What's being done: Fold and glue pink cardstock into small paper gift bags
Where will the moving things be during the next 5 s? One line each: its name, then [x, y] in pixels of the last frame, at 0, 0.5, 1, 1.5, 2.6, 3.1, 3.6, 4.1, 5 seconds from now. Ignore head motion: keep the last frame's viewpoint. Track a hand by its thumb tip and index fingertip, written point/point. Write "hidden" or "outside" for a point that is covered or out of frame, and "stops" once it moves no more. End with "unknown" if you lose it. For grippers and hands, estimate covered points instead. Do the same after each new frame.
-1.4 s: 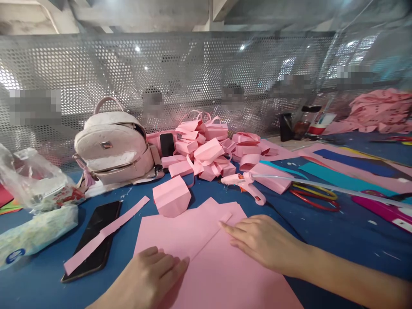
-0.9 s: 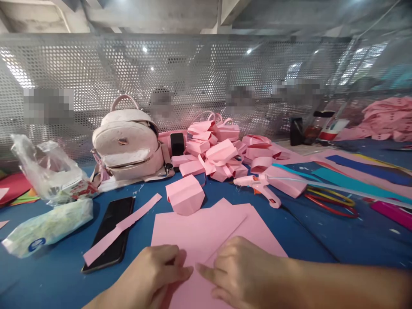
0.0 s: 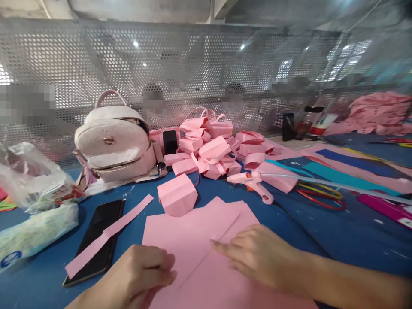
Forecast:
pink cardstock rectangle: [196, 239] [210, 229] [214, 256] outside [213, 264] [243, 295] [224, 265] [214, 261] [204, 243]
left hand: [167, 272]/[176, 286] [200, 251]/[219, 253] [245, 235]/[234, 234] [247, 251]/[242, 242] [207, 238]/[189, 241] [207, 306]/[194, 296] [198, 253]/[190, 263] [190, 241]/[193, 242] [188, 238]/[195, 237]
right hand: [228, 258]/[210, 243] [253, 217]/[244, 217] [272, 227]/[253, 214] [236, 242]/[231, 231] [197, 213]/[207, 221] [245, 239]/[267, 237] [236, 223]/[233, 226] [217, 226]/[221, 233] [214, 231]/[206, 235]

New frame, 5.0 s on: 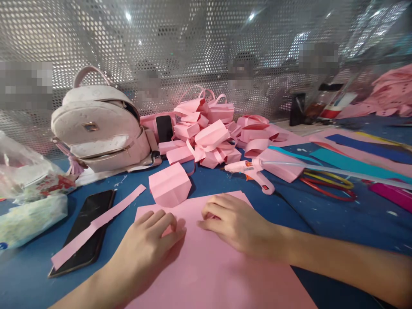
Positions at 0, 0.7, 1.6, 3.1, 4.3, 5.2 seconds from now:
pink cardstock rectangle: [194, 236] [175, 231] [202, 216] [215, 248] [226, 226] [240, 305]
left hand: [178, 231]/[186, 230] [139, 260]/[159, 247] [174, 231]/[180, 234] [201, 232]/[211, 243] [132, 226]/[128, 240] [224, 260]/[215, 228]
right hand: [207, 224]/[198, 227] [187, 255]/[185, 222] [231, 205]/[231, 210] [221, 231]/[221, 236] [269, 194]/[279, 207] [210, 232]/[201, 206]

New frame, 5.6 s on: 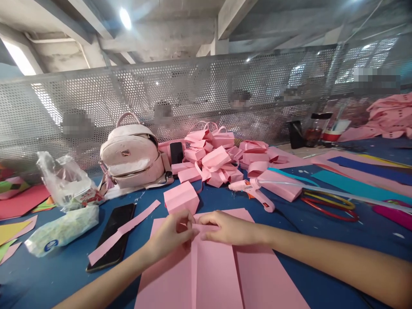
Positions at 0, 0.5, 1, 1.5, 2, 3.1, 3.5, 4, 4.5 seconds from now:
pink cardstock rectangle: [215, 270] [212, 253] [217, 262] [216, 258] [215, 258] [211, 255] [210, 251] [207, 250] [208, 254]
left hand: [201, 230]/[194, 231] [197, 225]/[196, 228] [197, 230]/[197, 237] [199, 231]/[194, 240] [201, 232]/[188, 244] [198, 224]/[186, 232] stops
right hand: [197, 238]/[204, 238] [197, 223]/[213, 230] [199, 230]/[213, 237] [198, 228]/[210, 239] [195, 231]/[200, 241] [197, 221]/[206, 229] stops

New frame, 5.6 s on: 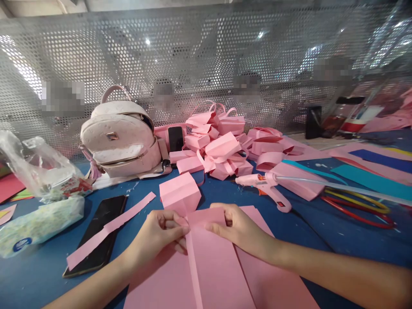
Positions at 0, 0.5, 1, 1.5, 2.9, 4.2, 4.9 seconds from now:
pink cardstock rectangle: [217, 262] [219, 260] [218, 258] [217, 256] [219, 249] [212, 234] [206, 219]
curled thin pink paper strip: hidden hidden hidden [195, 264] [195, 255] [170, 267] [179, 254]
left hand: [197, 228]/[187, 232] [200, 232]/[187, 237] [201, 236]/[187, 240] [200, 236]/[188, 240] [200, 244]/[189, 255] [206, 257]/[194, 254] [205, 246]/[192, 251]
right hand: [201, 225]/[209, 224] [204, 217]/[216, 219] [205, 213]/[217, 217] [203, 220]/[222, 224] [207, 215]/[230, 219] [202, 217]/[209, 223] [202, 228]/[200, 217]

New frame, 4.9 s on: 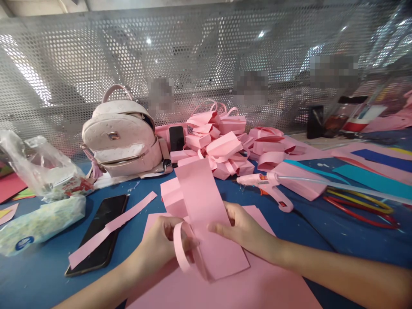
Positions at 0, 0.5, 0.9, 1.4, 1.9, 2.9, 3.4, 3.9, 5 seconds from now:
pink cardstock rectangle: [207, 219] [208, 216] [208, 214] [205, 211] [205, 209] [203, 205] [205, 203] [204, 197] [217, 241]
curled thin pink paper strip: [180, 253] [180, 264] [173, 270] [179, 273] [184, 277] [197, 277] [183, 284] [168, 244] [122, 221]
left hand: [207, 246]/[193, 250] [208, 251]/[196, 250] [205, 245]/[193, 248] [206, 247]/[193, 250] [205, 247]/[196, 254] [207, 250]/[194, 253] [206, 244]/[195, 250] [173, 214]/[186, 218] [206, 201]/[204, 189]
right hand: [204, 228]/[202, 217] [203, 225]/[205, 222] [202, 223]/[206, 224] [202, 226]/[203, 223] [203, 220]/[207, 223] [204, 225]/[206, 221] [204, 223]/[210, 220] [210, 217]/[209, 218] [225, 270]/[257, 270]

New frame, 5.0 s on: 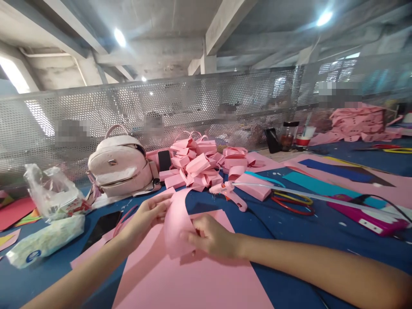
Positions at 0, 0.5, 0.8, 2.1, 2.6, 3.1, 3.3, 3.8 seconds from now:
pink cardstock rectangle: [178, 223] [170, 255] [169, 264] [181, 242] [181, 239] [180, 237] [177, 238] [176, 236]
left hand: [173, 200]/[178, 196] [175, 222]/[174, 230] [177, 231]/[176, 228] unknown
right hand: [179, 237]/[203, 240] [195, 186]/[192, 194] [180, 220]/[180, 225] [191, 247]/[177, 243] unknown

